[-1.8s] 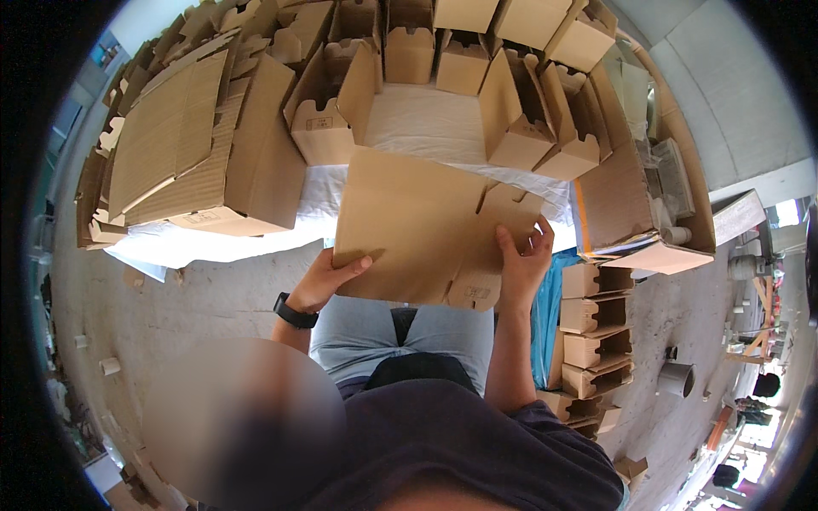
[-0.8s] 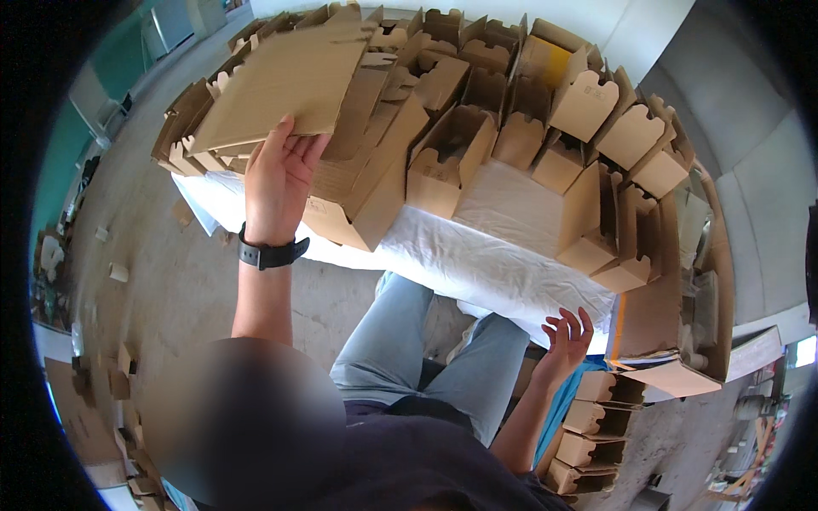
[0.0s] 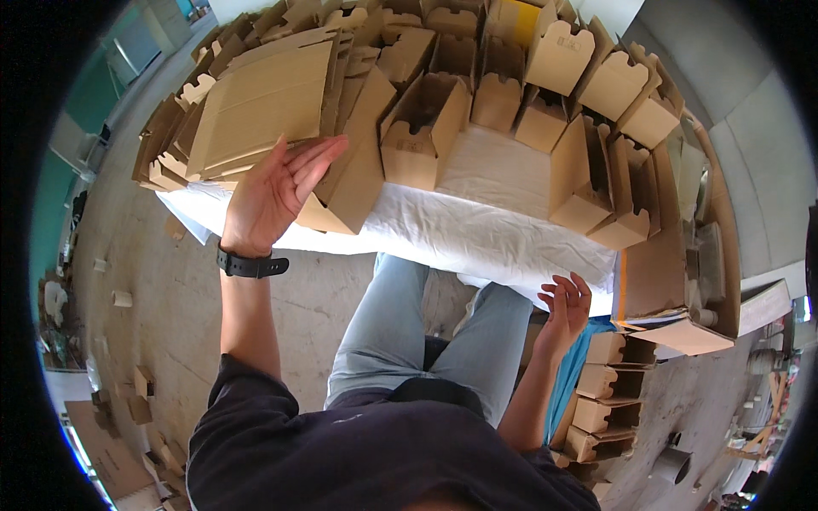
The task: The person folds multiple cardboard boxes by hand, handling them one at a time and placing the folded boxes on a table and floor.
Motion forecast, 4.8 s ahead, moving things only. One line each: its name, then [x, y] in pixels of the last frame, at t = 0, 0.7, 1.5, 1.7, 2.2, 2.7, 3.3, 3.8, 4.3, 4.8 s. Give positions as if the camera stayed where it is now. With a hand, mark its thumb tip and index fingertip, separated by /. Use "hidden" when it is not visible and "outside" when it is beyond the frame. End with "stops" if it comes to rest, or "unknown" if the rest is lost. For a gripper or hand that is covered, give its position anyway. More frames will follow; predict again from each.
brown cardboard box: hidden hidden [455, 443] [457, 441] [456, 441] [483, 436] [516, 420] [538, 370] [512, 325] [505, 299]
left hand: [278, 136]/[323, 133] [326, 219]/[365, 220] unknown
right hand: [562, 287]/[573, 274] [564, 318]/[566, 309] [468, 432]/[470, 428] [481, 438]/[489, 434] [480, 438]/[482, 440] [472, 442]/[469, 444] [503, 442]/[506, 439] [545, 422]/[542, 424] [548, 376]/[549, 379] [571, 342]/[582, 336]

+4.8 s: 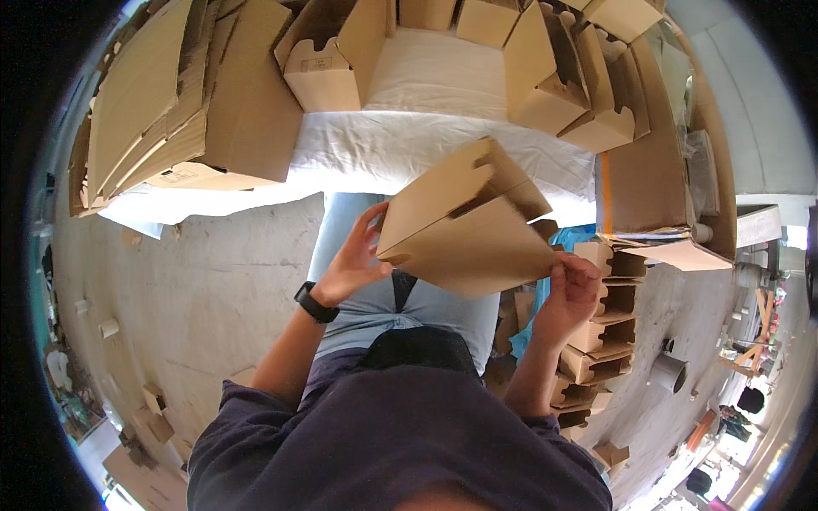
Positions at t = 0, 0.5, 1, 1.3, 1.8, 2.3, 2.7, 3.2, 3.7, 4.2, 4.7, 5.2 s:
brown cardboard box: [467, 224] [429, 229] [420, 212] [414, 204] [408, 195] [433, 170] [434, 169] [423, 174] [427, 178] [439, 179] [442, 177] [446, 129]
left hand: [391, 270]/[382, 199] [375, 224]/[380, 203] [376, 226]/[378, 199] [396, 227]/[350, 180] [395, 231]/[315, 181] [339, 198]/[327, 153] [336, 188]/[327, 148] [336, 190]/[326, 151] [343, 202]/[317, 149] [386, 192]/[331, 104] [359, 168]/[335, 101] [348, 185]/[367, 134]
right hand: [555, 265]/[567, 259] [497, 262]/[500, 251] [443, 288]/[472, 246] [441, 278]/[475, 233] [462, 265]/[488, 257] [524, 197]/[555, 179] [536, 196]/[542, 183] [488, 213]/[514, 167] [512, 199]/[527, 176] [508, 203]/[522, 180] [511, 204]/[525, 181] [553, 202]/[559, 168]

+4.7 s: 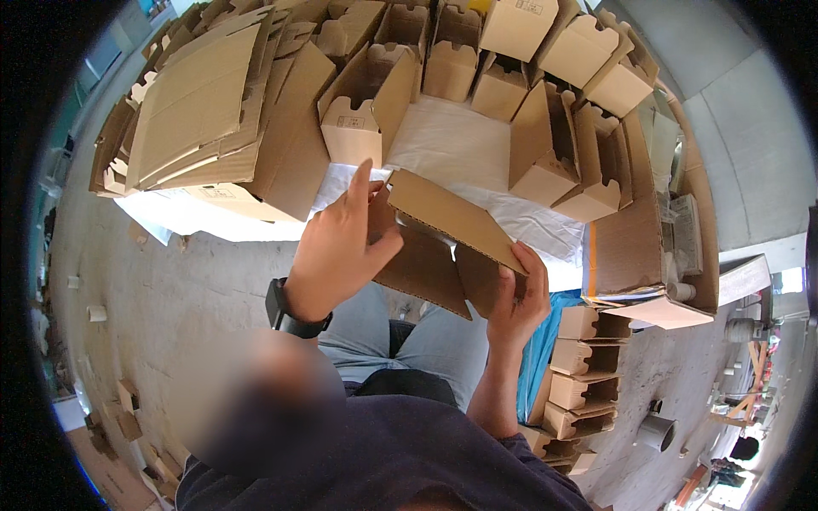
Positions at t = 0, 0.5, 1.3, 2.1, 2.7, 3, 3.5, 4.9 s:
brown cardboard box: [447, 238] [456, 198] [451, 241] [453, 213] [180, 93] [189, 86] [195, 84] [196, 88]
left hand: [380, 221]/[369, 161] [371, 234]/[393, 194] [386, 271]/[365, 246] [382, 268]/[386, 250] [179, 113]/[187, 96] [188, 111]/[199, 95] [191, 103]/[219, 83] [375, 259]/[381, 249]
right hand: [504, 266]/[517, 246] [539, 265]/[547, 237] [524, 259]/[537, 247] [543, 262]/[555, 241] [540, 264]/[546, 242] [539, 265]/[544, 243] [533, 267]/[541, 245] [476, 309]/[477, 295]

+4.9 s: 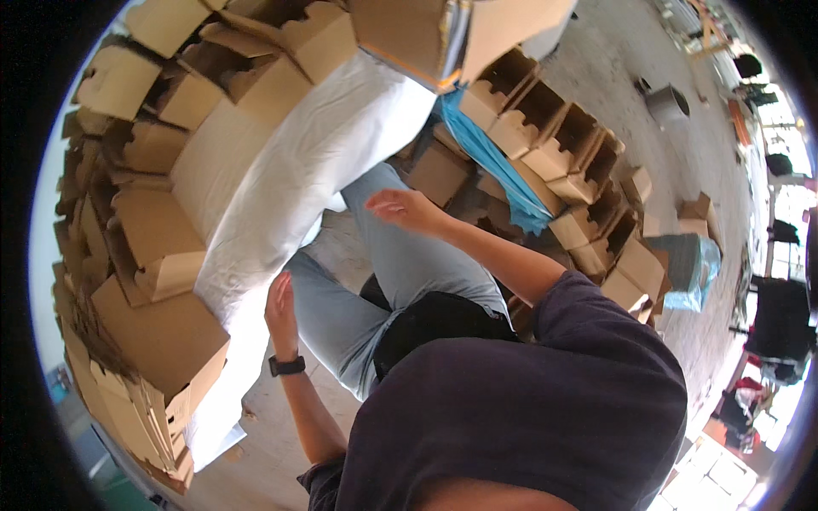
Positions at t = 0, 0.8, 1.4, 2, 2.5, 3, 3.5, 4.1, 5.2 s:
brown cardboard box: hidden [534, 319] [534, 319] [517, 327] [522, 325] [515, 246] [298, 255] [240, 289] [224, 299]
left hand: [286, 289]/[285, 274] [302, 295]/[299, 282] [301, 287]/[299, 276] [301, 287]/[299, 276] [304, 288]/[301, 277] [310, 290]/[307, 279] [295, 305]/[290, 281] [240, 340]/[238, 318] [203, 301]/[162, 282]
right hand: [381, 216]/[368, 205] [470, 267]/[467, 265] [558, 270]/[556, 266] [502, 323]/[499, 322] [522, 331]/[525, 329] [531, 263]/[519, 253] [387, 186]/[383, 161] [300, 212]/[291, 184] [279, 244]/[248, 197]

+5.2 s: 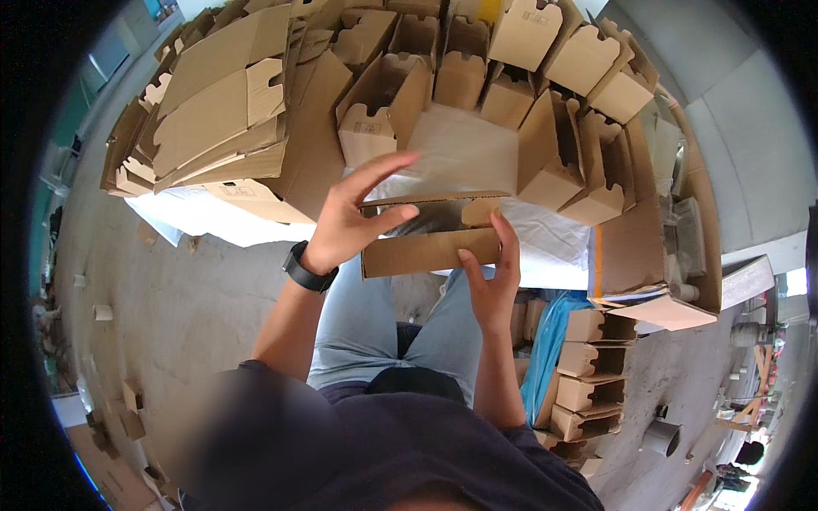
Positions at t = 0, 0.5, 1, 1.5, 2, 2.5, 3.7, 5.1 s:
brown cardboard box: [431, 235] [429, 232] [436, 228] [435, 227] [431, 230] [431, 233] [437, 286] [214, 89]
left hand: [408, 207]/[414, 158] [395, 288]/[346, 218] [375, 230]/[356, 184] [342, 220]/[370, 184] [363, 219]/[376, 190] [363, 217]/[376, 187] [340, 231]/[389, 254] [206, 120]/[222, 99]
right hand: [461, 254]/[495, 217] [464, 251]/[495, 221] [460, 263]/[495, 244] [467, 278]/[494, 275] [471, 289]/[475, 248] [484, 280]/[483, 243] [489, 271]/[538, 241] [530, 268]/[554, 248]

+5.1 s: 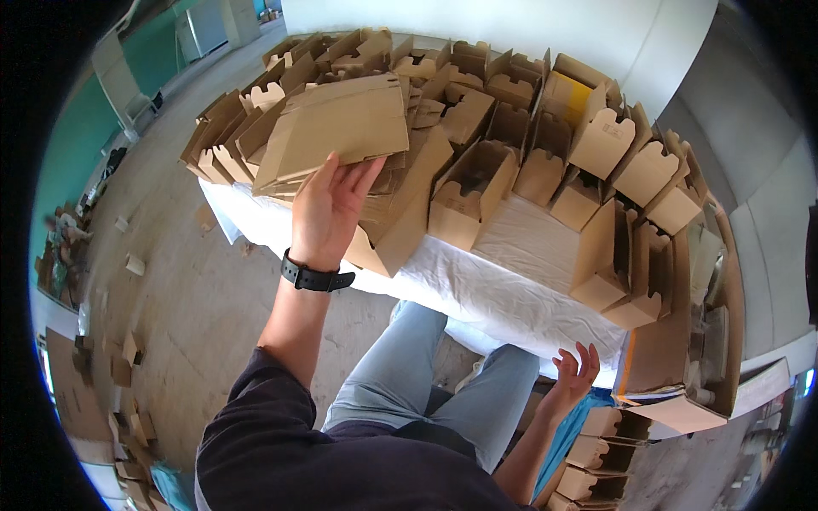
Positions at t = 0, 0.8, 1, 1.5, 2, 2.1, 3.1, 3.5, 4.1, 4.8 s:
brown cardboard box: [339, 128] [349, 123] [360, 115] stops
brown cardboard box: hidden hidden hidden hidden [476, 490] [476, 490] [444, 474] [523, 441] [523, 392] [493, 300]
left hand: [331, 155]/[348, 142] [355, 142]/[382, 140] [359, 152]/[392, 154] [394, 267]/[428, 263] [415, 348]/[420, 345] [414, 346]/[419, 344] [413, 345]/[417, 343] [416, 350]/[421, 348] [457, 406]/[479, 339] [464, 310]/[436, 267]
right hand: [569, 359]/[592, 345] [564, 357]/[581, 344] [564, 358]/[579, 345] [518, 379]/[531, 364] [496, 435]/[505, 425] [484, 449]/[485, 441] [445, 473]/[451, 473] [508, 476]/[520, 474] [581, 421]/[573, 405] [560, 343]/[570, 325]

